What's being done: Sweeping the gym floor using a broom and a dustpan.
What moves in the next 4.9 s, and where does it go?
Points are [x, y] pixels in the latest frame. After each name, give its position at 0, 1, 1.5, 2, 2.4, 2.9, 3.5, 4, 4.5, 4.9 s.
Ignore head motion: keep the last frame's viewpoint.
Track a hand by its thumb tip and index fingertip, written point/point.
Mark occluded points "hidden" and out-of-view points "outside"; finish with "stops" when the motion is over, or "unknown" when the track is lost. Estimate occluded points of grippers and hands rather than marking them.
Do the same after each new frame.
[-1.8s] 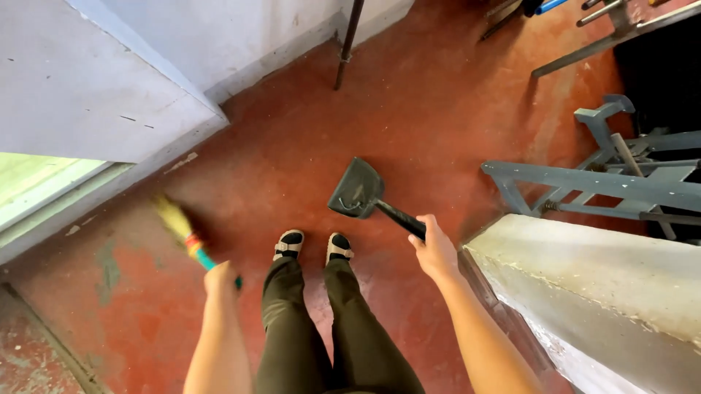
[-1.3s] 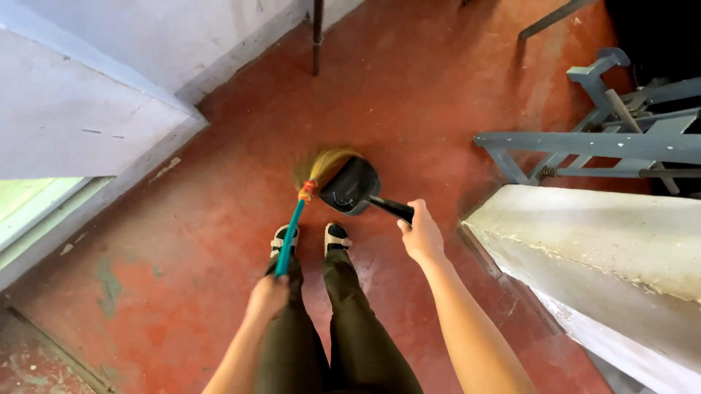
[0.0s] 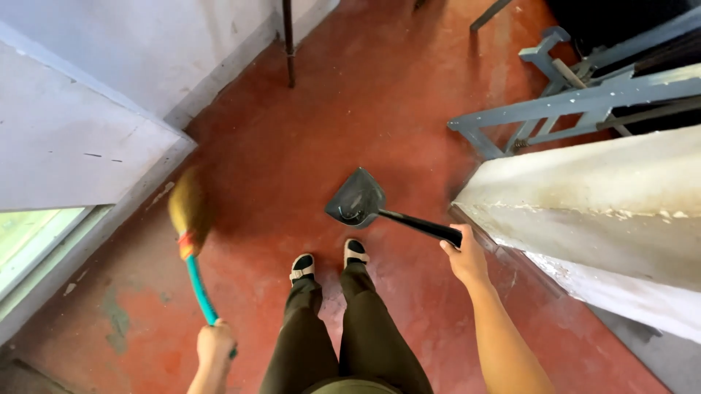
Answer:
straw broom with teal handle: [189, 250] [316, 154] [377, 145] [332, 45] [417, 92] [478, 110] [511, 124] [492, 160] [451, 172] [446, 178]
black long-handled dustpan: [364, 204] [458, 198] [460, 175] [458, 164] [471, 159] [493, 167] [503, 205] [502, 231] [503, 234] [511, 241]
left hand: [219, 321]/[230, 337] [311, 238]/[317, 242] [372, 217]/[367, 220] [337, 95]/[330, 91] [395, 155]/[391, 138] [432, 160]/[427, 148] [471, 176]/[462, 162] [439, 195]/[434, 183] [423, 226]/[415, 210] [400, 250]/[393, 233]
right hand: [445, 246]/[455, 229] [508, 246]/[519, 238] [504, 221]/[517, 217] [503, 212]/[518, 212] [504, 204]/[518, 203] [510, 209]/[525, 206] [535, 281]/[549, 282] [526, 295]/[540, 298] [525, 286]/[540, 285] [530, 284]/[546, 280]

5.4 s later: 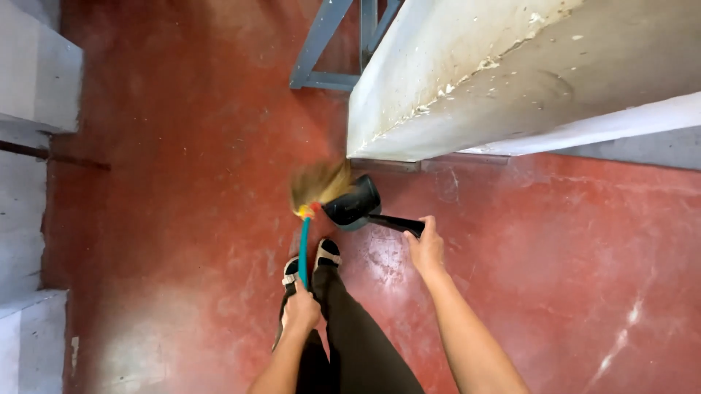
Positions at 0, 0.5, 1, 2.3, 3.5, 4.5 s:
straw broom with teal handle: [308, 214] [219, 240] [362, 235] [368, 232] [511, 219] [530, 210]
black long-handled dustpan: [357, 208] [393, 214] [447, 206] [452, 209] [604, 197] [668, 189]
left hand: [309, 297]/[297, 279] [223, 340]/[231, 355] [387, 295]/[391, 301] [368, 351]/[352, 339] [515, 267]/[522, 274] [554, 266]/[554, 270]
right hand: [408, 235]/[421, 222] [463, 239]/[474, 225] [495, 221]/[505, 206] [505, 224]/[514, 208] [659, 222]/[670, 206] outside

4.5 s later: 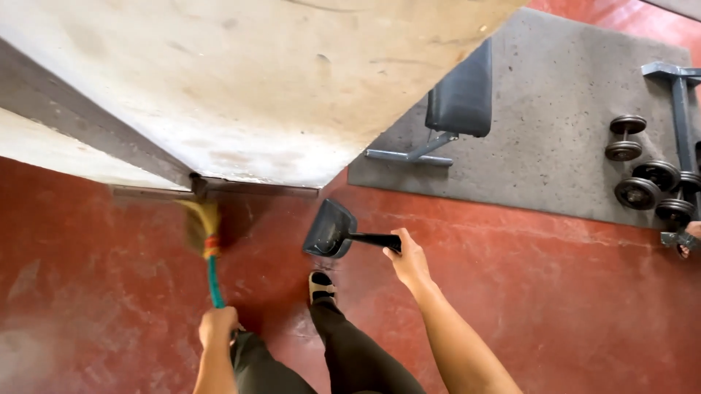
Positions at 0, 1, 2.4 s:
straw broom with teal handle: [211, 250] [246, 250] [276, 258]
left hand: [229, 322]/[234, 326] [241, 354]/[237, 349] [300, 325]/[296, 325]
right hand: [387, 253]/[395, 235] [387, 229]/[391, 213] [392, 235]/[395, 218]

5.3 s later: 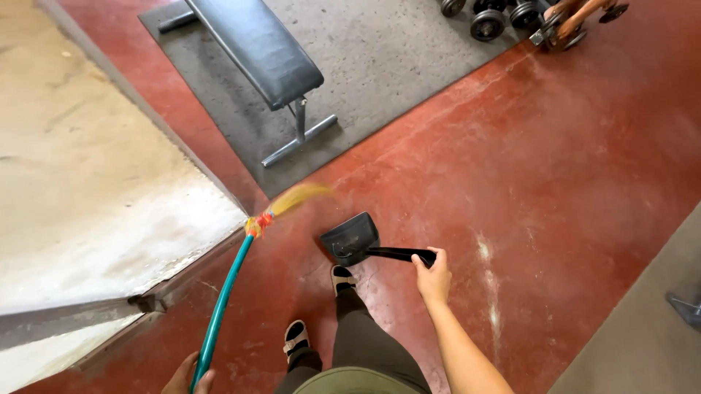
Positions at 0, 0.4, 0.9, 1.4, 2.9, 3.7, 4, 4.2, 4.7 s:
straw broom with teal handle: [253, 231] [291, 185] [263, 154] [278, 140] [319, 182] [475, 164] [575, 184] [621, 197] outside
black long-handled dustpan: [357, 243] [363, 212] [353, 192] [357, 189] [369, 201] [512, 211] [621, 226] [679, 236] outside
left hand: [210, 376]/[197, 357] [281, 279]/[267, 272] [276, 212]/[267, 204] [270, 213]/[262, 206] [274, 251]/[270, 250] [441, 210]/[441, 215] [537, 218]/[535, 220] [574, 219]/[570, 222] [689, 223]/[683, 224]
right hand: [416, 259]/[430, 250] [414, 233]/[426, 224] [396, 221]/[408, 215] [395, 220]/[406, 212] [411, 220]/[423, 214] [573, 260]/[584, 259] [652, 281]/[665, 283] outside outside

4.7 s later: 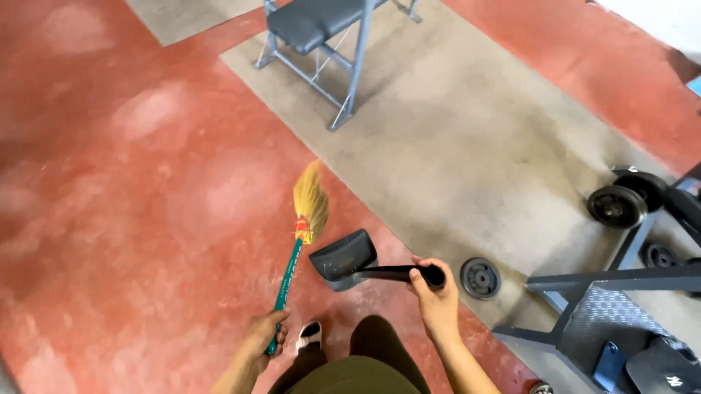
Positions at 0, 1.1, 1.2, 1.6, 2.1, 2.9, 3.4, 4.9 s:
straw broom with teal handle: [301, 236] [435, 5] outside outside outside outside outside outside
black long-handled dustpan: [352, 263] [469, 2] outside outside outside outside outside outside
left hand: [284, 312]/[287, 321] [416, 42]/[415, 46] [420, 21]/[419, 24] outside outside outside outside outside
right hand: [416, 275]/[423, 266] outside/[520, 1] outside outside outside outside outside outside

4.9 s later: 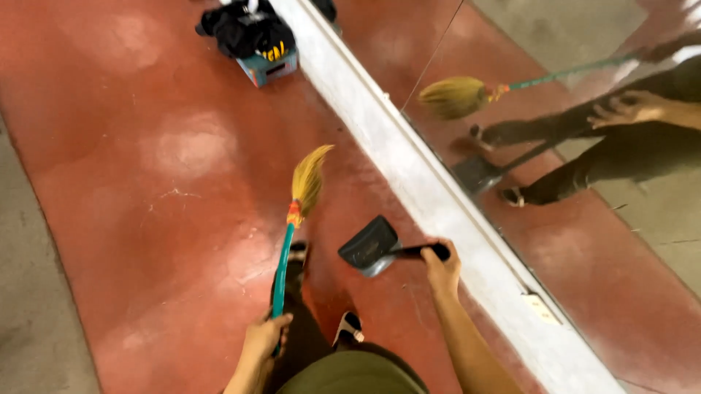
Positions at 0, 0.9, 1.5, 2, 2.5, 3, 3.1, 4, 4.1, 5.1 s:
straw broom with teal handle: [294, 220] [292, 90] [289, 103] [350, 154] [326, 173] [280, 151] [270, 146] [177, 102] [215, 88] [310, 167]
black long-handled dustpan: [376, 247] [372, 147] [383, 153] [390, 161] [399, 170] [380, 175] [368, 166] [292, 111] [326, 143] [378, 195]
left hand: [285, 320]/[286, 318] [280, 151]/[274, 142] [258, 160]/[253, 160] [317, 196]/[312, 191] [298, 220]/[292, 225] unknown
right hand: [429, 255]/[430, 246] [420, 160]/[427, 158] [428, 167]/[432, 163] [429, 178]/[433, 174] [427, 188]/[432, 184] [432, 193]/[436, 191] [422, 182]/[426, 180] [368, 148]/[373, 147] [387, 181]/[394, 181] [410, 220]/[415, 220]

